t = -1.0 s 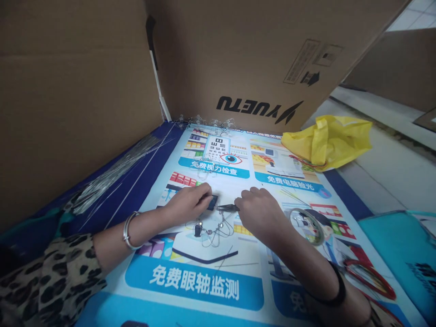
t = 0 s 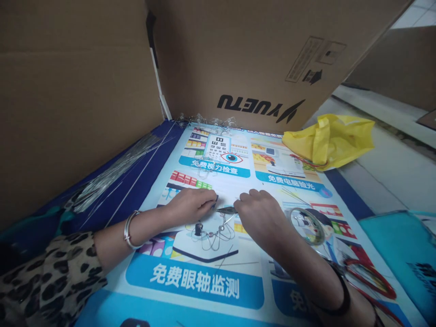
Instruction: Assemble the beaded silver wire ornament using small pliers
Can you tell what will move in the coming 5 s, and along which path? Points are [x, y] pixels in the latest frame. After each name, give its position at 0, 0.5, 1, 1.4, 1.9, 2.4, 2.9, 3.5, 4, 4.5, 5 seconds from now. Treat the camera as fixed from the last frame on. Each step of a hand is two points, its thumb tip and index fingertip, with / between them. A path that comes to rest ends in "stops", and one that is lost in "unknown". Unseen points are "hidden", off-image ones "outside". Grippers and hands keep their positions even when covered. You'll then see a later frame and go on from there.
left hand: [211, 202]/[209, 208] [211, 199]/[212, 203] [211, 202]/[210, 206] [211, 204]/[210, 209] [211, 203]/[209, 208] [210, 197]/[211, 201] [211, 198]/[212, 202] [209, 199]/[212, 206] [210, 199]/[212, 206] [211, 200]/[212, 207] [211, 196]/[216, 195]

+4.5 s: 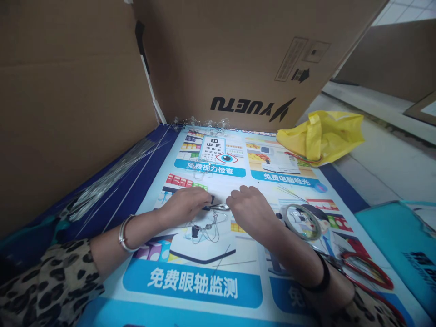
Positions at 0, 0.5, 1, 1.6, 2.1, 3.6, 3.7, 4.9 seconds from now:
small needle-nose pliers: [223, 207] [230, 207] [235, 203] [222, 211] [219, 210] [224, 211] stops
left hand: [206, 201]/[207, 208] [206, 197]/[211, 196] [195, 188]/[207, 187] [189, 202]/[190, 199] [195, 203]/[196, 196] [192, 223]/[194, 197] [192, 223]/[195, 198] [179, 212]/[194, 203]
right hand: [237, 206]/[234, 210] [238, 208]/[237, 208] [233, 206]/[235, 204] [228, 211]/[213, 203] [227, 212]/[212, 202] [220, 215]/[216, 204] [220, 215]/[217, 203] [224, 213]/[216, 203]

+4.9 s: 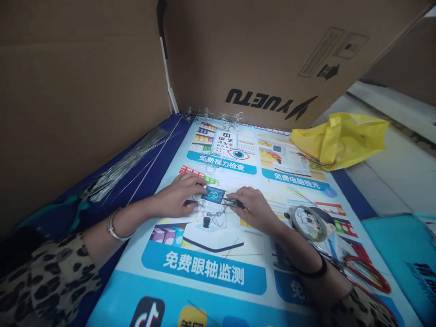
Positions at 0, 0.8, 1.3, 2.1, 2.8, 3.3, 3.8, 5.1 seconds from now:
small needle-nose pliers: [236, 203] [236, 204] [239, 201] [243, 193] [255, 188] [247, 193] [247, 197] [236, 195]
beaded silver wire ornament: [215, 214] [214, 213] [215, 212] [216, 212] [216, 212] [216, 212] [220, 216] [227, 213]
left hand: [193, 203]/[207, 196] [191, 200]/[207, 187] [194, 201]/[208, 186] [192, 190]/[201, 189] [198, 198]/[204, 196] [202, 203]/[209, 197] [210, 220]/[224, 202] [224, 220]/[242, 205]
right hand: [234, 207]/[227, 197] [234, 207]/[227, 197] [235, 205]/[230, 196] [238, 197]/[236, 188] [249, 190]/[247, 180] [240, 194]/[237, 188] [238, 197]/[235, 191] [236, 199]/[232, 190]

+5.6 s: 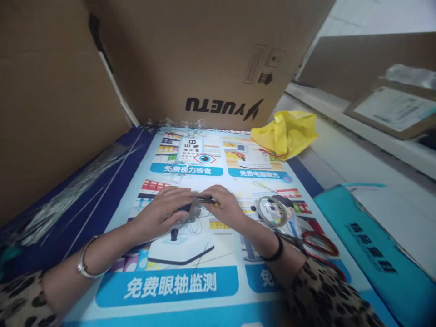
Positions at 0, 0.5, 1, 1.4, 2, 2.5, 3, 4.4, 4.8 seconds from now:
small needle-nose pliers: [206, 199] [203, 209] [207, 212] [209, 212] [217, 202] [209, 208] [206, 212] [208, 210] [203, 251]
beaded silver wire ornament: [193, 217] [184, 222] [186, 222] [187, 222] [187, 222] [186, 222] stops
left hand: [187, 214]/[198, 202] [172, 218]/[177, 212] [167, 213]/[173, 199] [169, 213]/[174, 201] [166, 211]/[172, 206] [169, 215]/[172, 212] [164, 212]/[172, 212] [156, 212]/[163, 221] [156, 236]/[160, 245]
right hand: [203, 204]/[199, 197] [201, 211]/[197, 203] [211, 214]/[203, 206] [209, 213]/[203, 206] [211, 204]/[208, 200] [206, 210]/[201, 204] [208, 213]/[200, 206] [208, 213]/[201, 206] [202, 243]/[198, 244]

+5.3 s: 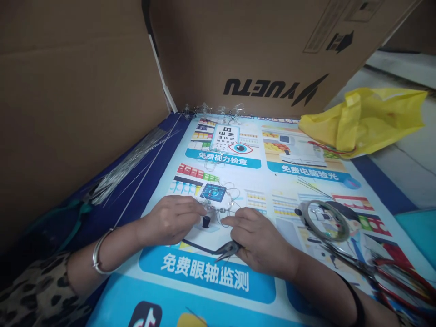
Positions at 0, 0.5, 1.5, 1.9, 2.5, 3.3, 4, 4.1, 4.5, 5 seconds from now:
small needle-nose pliers: [230, 249] [229, 248] [228, 253] [229, 255] [237, 261] [241, 255] [248, 186] [252, 186] [252, 196] [252, 268]
beaded silver wire ornament: [220, 210] [222, 210] [224, 209] [228, 208] [228, 206] [220, 204] [226, 208] [227, 208] [230, 210] [223, 216]
left hand: [193, 221]/[201, 226] [194, 222]/[206, 229] [207, 202]/[216, 194] [209, 196]/[230, 188] [214, 198]/[231, 193] [209, 181]/[213, 178] [222, 203]/[222, 205] [218, 200]/[214, 205] [218, 210]/[220, 214] [216, 233]/[204, 241]
right hand: [233, 244]/[235, 246] [236, 243]/[233, 246] [236, 248]/[233, 247] [234, 252]/[233, 245] [244, 253]/[232, 247] [255, 258]/[250, 256] [237, 205]/[239, 199] [243, 204]/[241, 199] [246, 209]/[246, 212] [266, 274]/[265, 278]

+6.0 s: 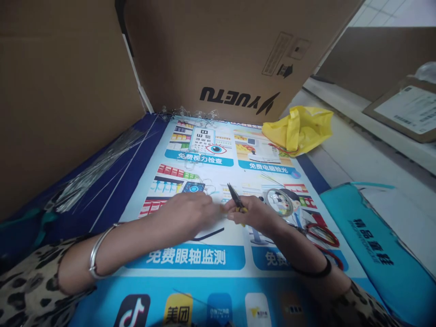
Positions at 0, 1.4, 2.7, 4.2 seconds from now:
small needle-nose pliers: [236, 198] [207, 154] hidden [221, 153]
small bent silver wire piece: [190, 164] [204, 160] [206, 158] [209, 159]
right hand: [229, 216]/[224, 212] [213, 160]/[210, 161] unknown

